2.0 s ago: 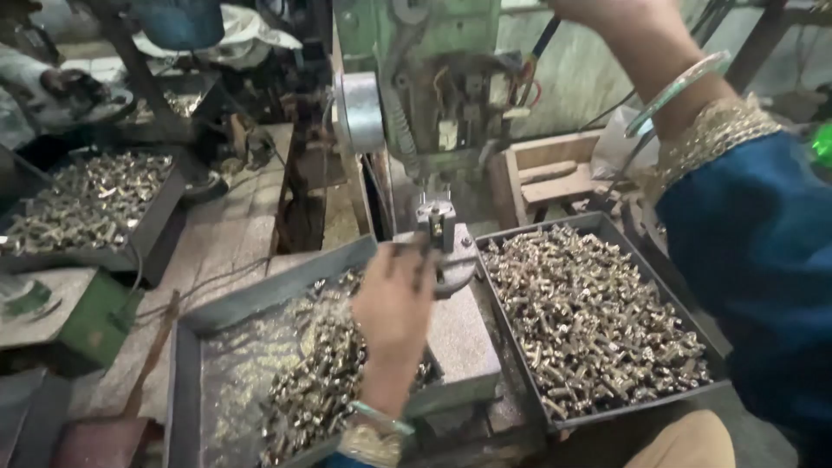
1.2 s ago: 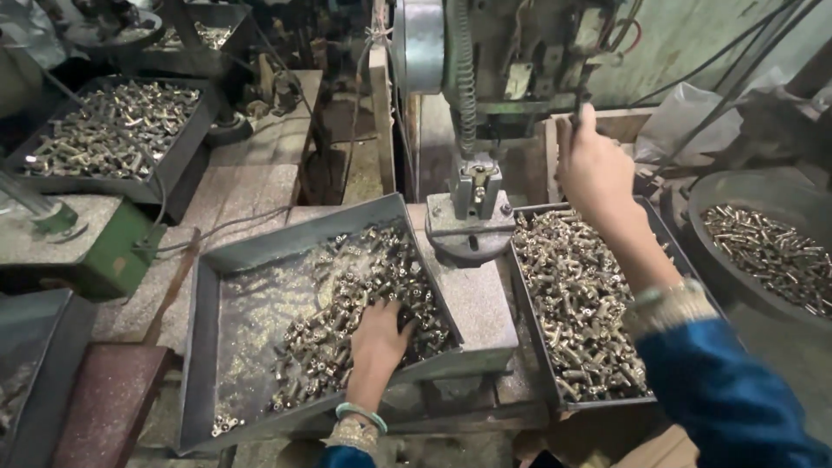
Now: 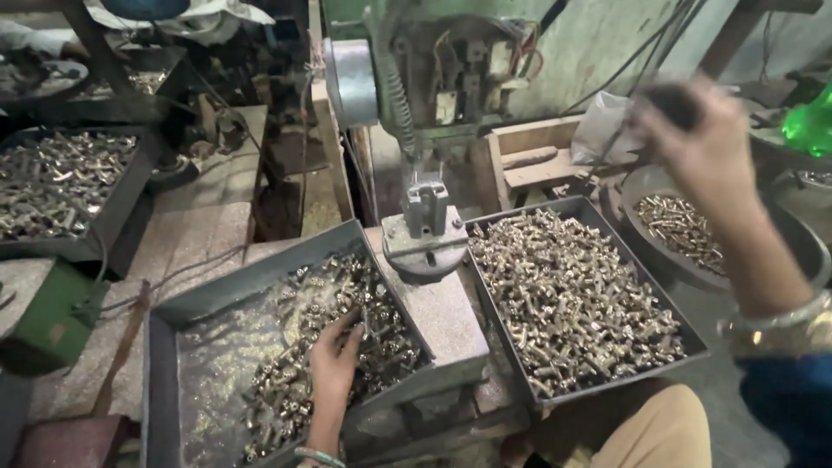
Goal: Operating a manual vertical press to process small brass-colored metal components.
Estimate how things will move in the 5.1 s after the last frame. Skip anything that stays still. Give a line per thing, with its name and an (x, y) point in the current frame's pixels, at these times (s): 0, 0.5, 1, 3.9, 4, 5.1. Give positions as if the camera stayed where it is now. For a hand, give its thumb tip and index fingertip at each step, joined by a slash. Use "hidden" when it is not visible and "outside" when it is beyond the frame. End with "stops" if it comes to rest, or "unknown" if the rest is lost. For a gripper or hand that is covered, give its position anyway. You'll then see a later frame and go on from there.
press lever handle: (553, 13) hidden hidden hidden (523, 131) (550, 7)
small brass component: (356, 320) (432, 228) (423, 216) hidden hidden hidden
left hand: (360, 333)/(354, 318) (444, 235)/(434, 216) (331, 299)/(320, 283) (332, 308)/(329, 294) (341, 333)/(336, 323) (375, 312)/(364, 296)

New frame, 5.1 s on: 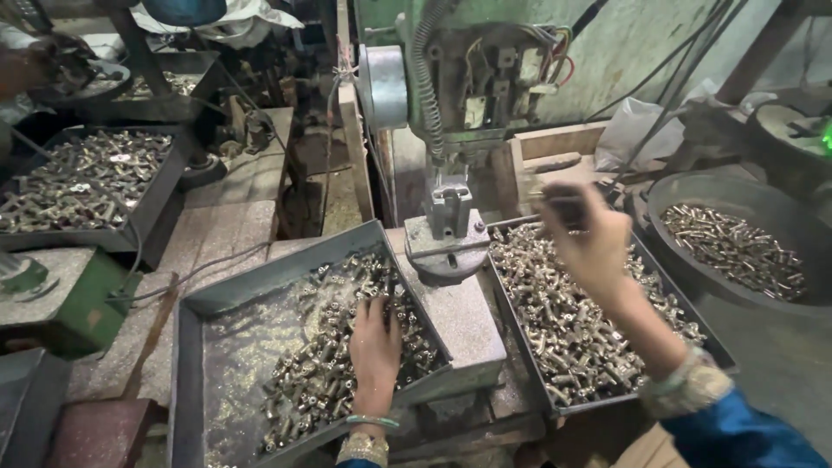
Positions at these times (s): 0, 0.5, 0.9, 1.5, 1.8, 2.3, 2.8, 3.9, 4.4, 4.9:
small brass component: hidden hidden hidden hidden hidden (355, 303) (445, 216) (448, 219) hidden hidden
small brass component: hidden hidden hidden hidden hidden hidden hidden (346, 306) (367, 287) (452, 215)
left hand: (393, 315)/(382, 299) (462, 219)/(450, 206) (371, 279)/(358, 265) (381, 334)/(366, 332) (380, 320)/(365, 308) (369, 308)/(361, 292) (454, 235)/(443, 221) (354, 315)/(341, 310) (377, 295)/(369, 278) (421, 259)/(410, 245)
right hand: (536, 208)/(545, 189) (646, 49)/(653, 50) (612, 77)/(644, 75) (523, 192)/(521, 192) (455, 228)/(460, 207) (593, 235)/(600, 209) unknown

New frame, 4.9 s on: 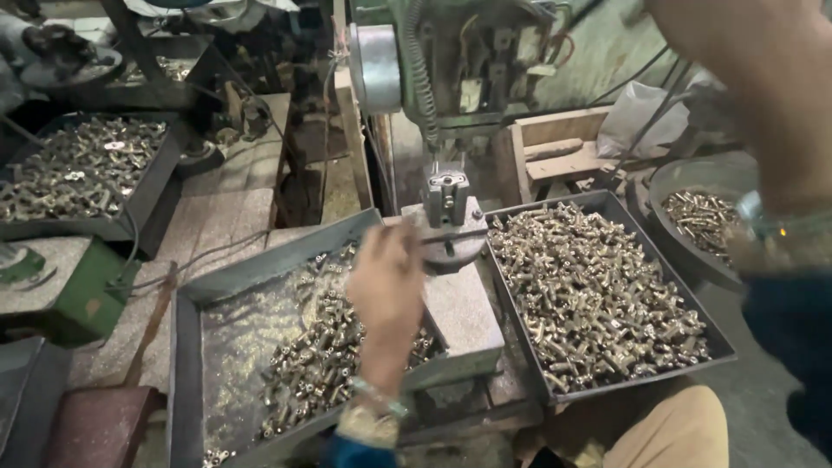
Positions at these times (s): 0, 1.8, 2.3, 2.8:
small brass component: hidden (311, 309) (445, 203) (442, 195)
left hand: (417, 242)/(407, 229) (326, 316)/(314, 305) (445, 214)/(436, 198) (362, 263)/(350, 246)

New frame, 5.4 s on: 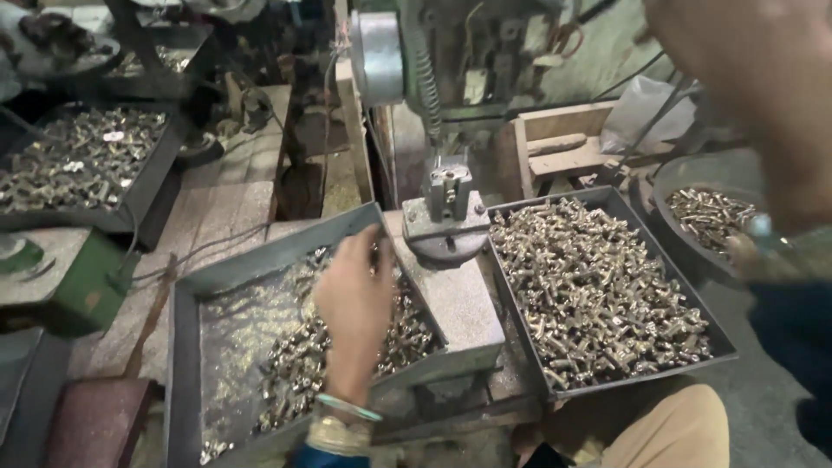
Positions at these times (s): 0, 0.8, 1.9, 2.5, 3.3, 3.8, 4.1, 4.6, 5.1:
press lever handle: (595, 10) hidden hidden (539, 114) outside outside outside (558, 118) (580, 53)
small brass component: hidden hidden hidden hidden hidden (381, 269) (456, 188) stops
left hand: (387, 247)/(374, 229) (363, 318)/(368, 299) (448, 224)/(437, 204) (376, 318)/(371, 308) (373, 305)/(366, 294) (389, 273)/(382, 262) (472, 198)/(457, 190) (355, 312)/(351, 306) (386, 306)/(390, 290)
right hand: (671, 48)/(678, 31) (487, 202)/(491, 186) unknown

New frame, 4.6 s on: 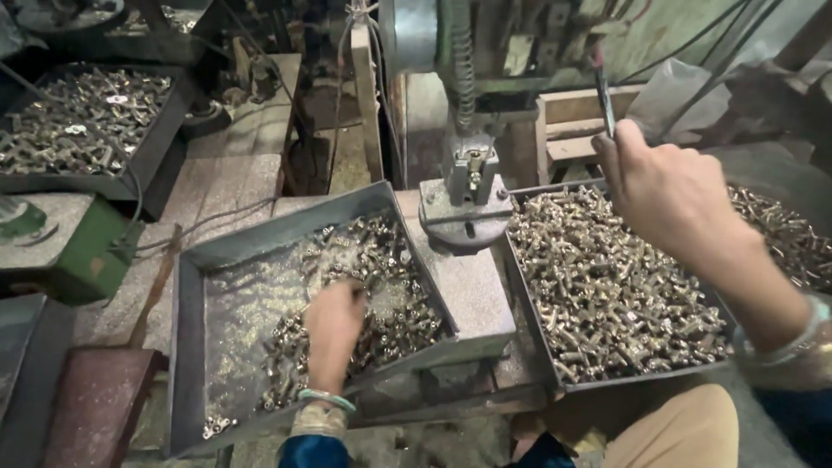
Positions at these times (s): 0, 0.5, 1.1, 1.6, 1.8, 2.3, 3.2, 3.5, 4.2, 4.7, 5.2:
press lever handle: (605, 99) (635, 24) outside (634, 56) (622, 96) (593, 109) outside outside (590, 103) outside outside
small brass component: hidden hidden (420, 219) (477, 176) (477, 176) (477, 176) hidden hidden hidden hidden hidden
left hand: (367, 295)/(362, 289) (399, 290)/(403, 274) (427, 239)/(421, 220) (434, 232)/(436, 216) (386, 284)/(381, 279) (404, 301)/(407, 282) (491, 201)/(480, 178) (493, 194)/(485, 177) (369, 299)/(361, 293) (390, 287)/(372, 266) (493, 208)/(481, 194)
right hand: (605, 151)/(631, 155) (549, 169)/(547, 170) (618, 204)/(627, 178) unknown

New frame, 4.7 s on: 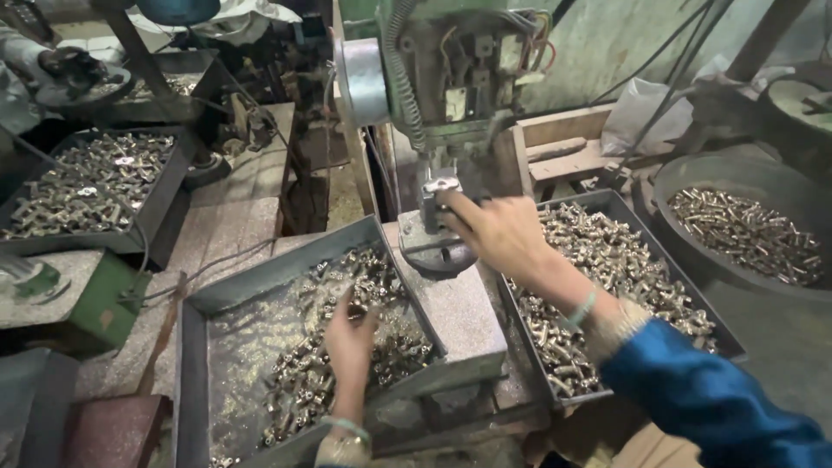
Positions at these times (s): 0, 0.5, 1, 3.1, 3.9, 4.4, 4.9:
small brass component: hidden hidden hidden hidden (351, 278) (441, 205) (444, 203)
left hand: (372, 312)/(355, 293) (446, 227)/(433, 216) (444, 230)/(429, 215) (363, 268)/(353, 256) (352, 286)/(347, 263) (443, 214)/(436, 198) (376, 258)/(373, 241)
right hand: (442, 223)/(450, 205) (567, 186)/(576, 169) outside/(654, 15) unknown

